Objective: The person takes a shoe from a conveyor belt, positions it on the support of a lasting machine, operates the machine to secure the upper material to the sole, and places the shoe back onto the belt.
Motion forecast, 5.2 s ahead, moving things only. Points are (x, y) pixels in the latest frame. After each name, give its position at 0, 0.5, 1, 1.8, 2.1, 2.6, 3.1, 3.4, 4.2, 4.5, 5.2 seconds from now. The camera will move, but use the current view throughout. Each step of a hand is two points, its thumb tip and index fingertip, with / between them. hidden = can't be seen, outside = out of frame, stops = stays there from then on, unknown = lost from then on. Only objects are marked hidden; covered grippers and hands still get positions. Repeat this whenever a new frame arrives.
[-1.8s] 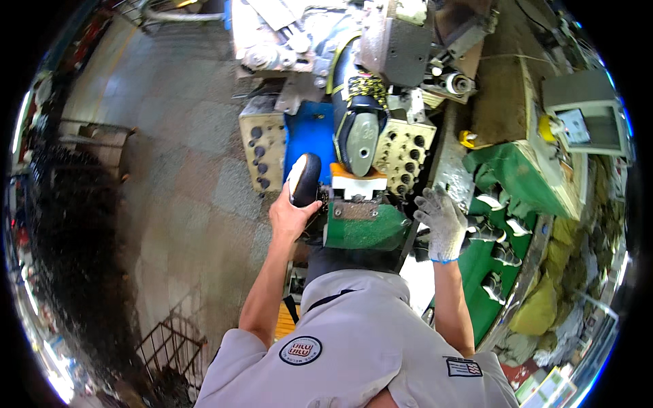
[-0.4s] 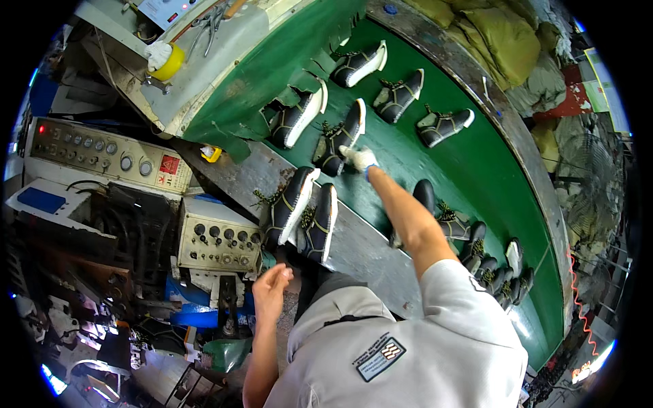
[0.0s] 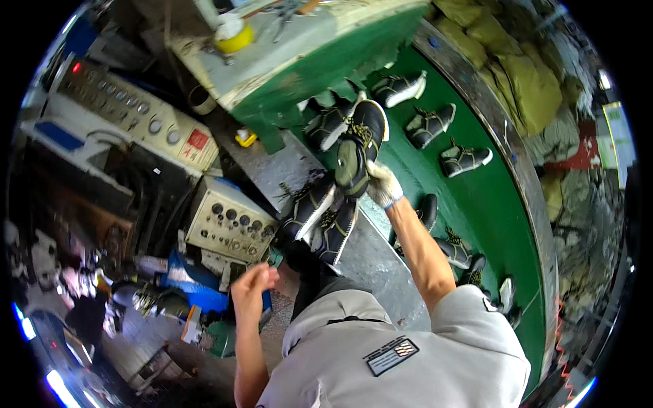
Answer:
black shoe with yellow laces: (151, 300) hidden hidden hidden hidden hidden (255, 313) (224, 327) (332, 266) (444, 257) (446, 242)
black shoe with yellow laces: (361, 146) (190, 292) (147, 293) (144, 283) stops
black shoe with yellow laces: (465, 160) (465, 160) (465, 160) (465, 160) (465, 160) (465, 160) (465, 160) (465, 160) (465, 160) (465, 160) (471, 176)
left hand: (264, 270)/(267, 264) (166, 282)/(171, 281) (141, 305)/(135, 296) (144, 293)/(154, 279) (146, 293)/(156, 279) (167, 294)/(176, 284) (248, 290)/(238, 286) (229, 341)/(225, 333) (299, 251)/(303, 244) (319, 255)/(317, 249) (304, 269)/(302, 265)
right hand: (369, 164)/(356, 157) (205, 278)/(200, 274) (148, 284)/(148, 273) (151, 271)/(153, 265) (155, 272)/(156, 265) (166, 267)/(168, 256) (228, 256)/(231, 244) (214, 275)/(214, 261) (334, 244)/(325, 232) (439, 223)/(446, 230) (466, 174)/(462, 174)

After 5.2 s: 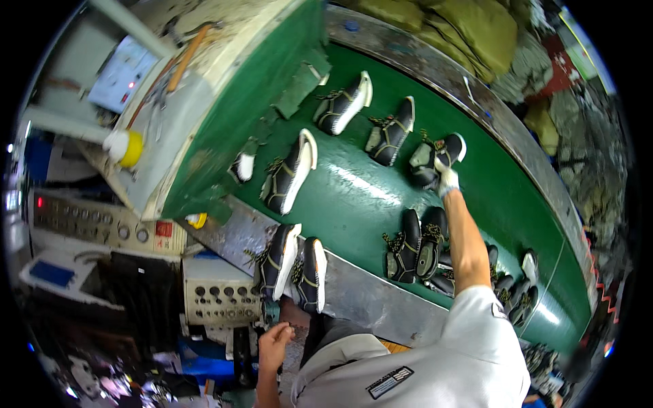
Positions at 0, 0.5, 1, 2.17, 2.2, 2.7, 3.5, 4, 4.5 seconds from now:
black shoe with yellow laces: (170, 378) (170, 378) (170, 378) (170, 378) (170, 378) (170, 378) (170, 378) (239, 378) outside
black shoe with yellow laces: (437, 159) (215, 348) (189, 392) (167, 387) stops
left hand: (286, 331)/(285, 326) (192, 344)/(197, 332) (175, 383)/(180, 383) (172, 387)/(175, 379) (173, 388)/(175, 378) (174, 385)/(176, 373) (194, 379)/(196, 371) (253, 363)/(251, 367) outside
right hand: (430, 159)/(426, 159) (237, 338)/(227, 327) (187, 385)/(188, 377) (167, 371)/(167, 364) (167, 370)/(168, 364) (166, 367)/(169, 363) (180, 353)/(177, 346) (210, 345)/(212, 333) outside/(195, 402)

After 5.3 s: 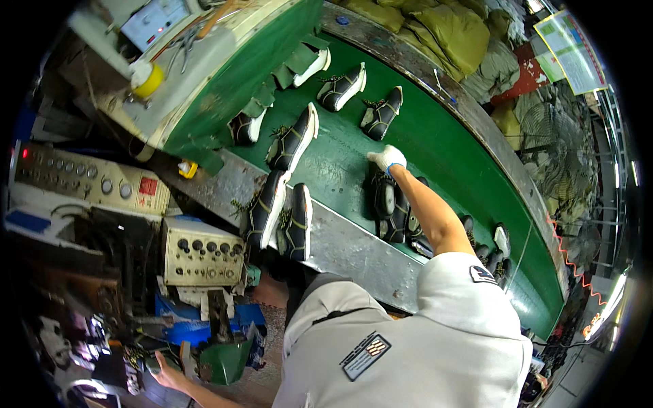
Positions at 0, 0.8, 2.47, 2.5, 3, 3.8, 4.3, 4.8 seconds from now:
black shoe with yellow laces: (389, 202) (375, 199) (375, 199) (375, 199) (375, 199) hidden hidden hidden
black shoe with yellow laces: (138, 365) hidden hidden hidden hidden (236, 365) (235, 344) (211, 392)
black shoe with yellow laces: (382, 113) (370, 119) (141, 350) (142, 350) (141, 345) (147, 351) stops
left hand: (155, 355)/(151, 356) (178, 378)/(180, 380) (149, 357)/(148, 342) (148, 358)/(147, 341) (148, 353)/(147, 336) (175, 341)/(180, 331) (244, 333)/(226, 334) outside/(216, 392)
right hand: (366, 155)/(383, 152) (379, 131)/(372, 127) (141, 332)/(143, 323) (141, 331)/(140, 317) (137, 325)/(137, 313) (156, 306)/(154, 298) (216, 275)/(219, 266) (184, 378)/(177, 362)

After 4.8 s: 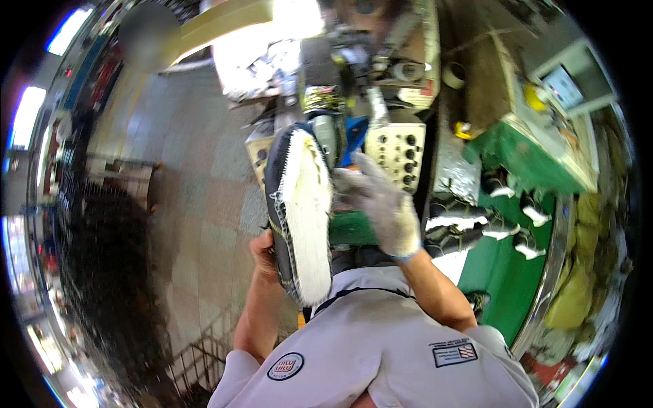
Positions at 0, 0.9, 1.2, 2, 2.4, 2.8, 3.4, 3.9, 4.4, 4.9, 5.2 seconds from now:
black shoe with yellow laces: (299, 214) (472, 311) (468, 306) (468, 306) hidden hidden hidden hidden hidden hidden hidden
black shoe with yellow laces: (323, 107) (323, 107) (323, 107) hidden hidden hidden hidden hidden (320, 197) (279, 190) (416, 184)
black shoe with yellow laces: (499, 226) (499, 226) (499, 226) (463, 172) (364, 140) (331, 102) (327, 101) (325, 108) stops
left hand: (279, 230)/(303, 220) (437, 226)/(432, 219) (432, 230)/(428, 223) (441, 132)/(433, 126) (342, 134)/(328, 115) (305, 99)/(308, 90) (302, 111)/(326, 114) (315, 146)/(320, 148) (335, 201)/(322, 193) (294, 217)/(261, 195) (341, 194)/(328, 170)
right hand: (394, 192)/(364, 167) (498, 301)/(497, 313) (489, 242)/(487, 254) (476, 188)/(465, 172) (384, 140)/(367, 136) (350, 102)/(342, 100) (350, 101)/(339, 105) (375, 131)/(367, 132) (444, 192)/(436, 186) (371, 194)/(372, 165) (433, 162)/(425, 142)

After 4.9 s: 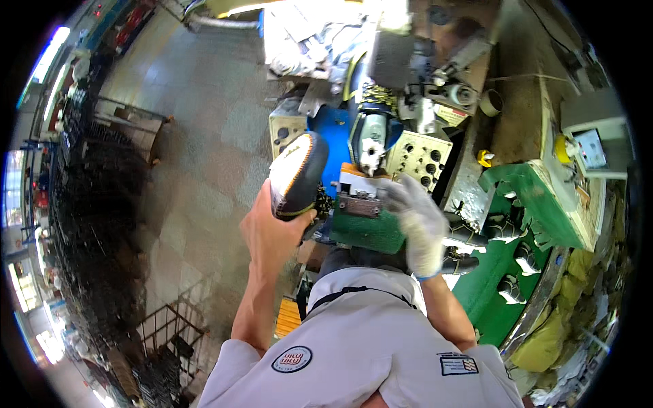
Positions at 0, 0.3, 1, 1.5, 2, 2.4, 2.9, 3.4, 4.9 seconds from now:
black shoe with yellow laces: (299, 178) (445, 209) (468, 318) (460, 310) (460, 310) (460, 310) (460, 310) (460, 310) hidden
black shoe with yellow laces: (373, 114) (373, 114) hidden hidden hidden hidden hidden hidden (328, 182)
black shoe with yellow laces: (525, 258) (525, 258) (525, 258) (515, 292) (498, 232) (404, 164) (370, 105) (372, 103) (367, 115)
left hand: (312, 212)/(282, 181) (374, 203)/(367, 176) (344, 124)/(330, 127) (352, 130)/(339, 122) (351, 157)/(345, 145) (377, 159)/(383, 164) (344, 102)/(361, 113) (344, 97)/(365, 114) (340, 197)/(320, 191)
right hand: (402, 209)/(406, 178) (466, 192)/(461, 168) (494, 299)/(490, 309) (507, 283)/(502, 285) (489, 241)/(487, 225) (418, 174)/(404, 158) (390, 110)/(381, 103) (391, 110)/(382, 103) (455, 209)/(448, 201)

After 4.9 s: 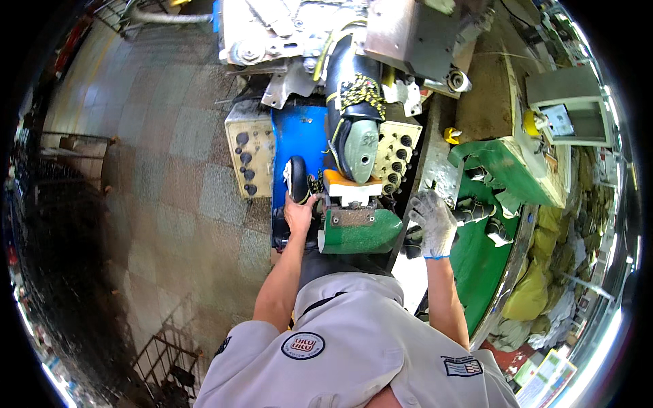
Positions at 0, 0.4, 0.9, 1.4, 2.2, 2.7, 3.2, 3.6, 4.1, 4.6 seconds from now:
black shoe with yellow laces: (300, 184) (284, 200) (469, 247) (466, 281) (474, 287) stops
black shoe with yellow laces: (356, 110) (356, 110) (356, 110) (356, 110) (356, 110) hidden hidden hidden hidden (303, 199)
black shoe with yellow laces: (472, 211) (472, 211) (472, 211) (472, 211) (491, 211) (381, 169) (330, 113) (326, 112) (327, 112) (342, 109)
left hand: (314, 197)/(291, 193) (297, 225)/(272, 210) (467, 205)/(456, 203) (453, 267)/(447, 252) (437, 223)/(430, 213) (391, 143)/(382, 133) (326, 111)/(324, 110) (318, 100)/(334, 110) (318, 99)/(339, 109) (315, 205)/(298, 193)
right hand: (442, 201)/(431, 192) (427, 213)/(417, 191) (481, 214)/(461, 195) (482, 259)/(475, 261) (498, 228)/(490, 214) (434, 179)/(416, 166) (381, 107)/(366, 98) (373, 105)/(358, 100) (371, 106)/(354, 107) (443, 209)/(434, 202)

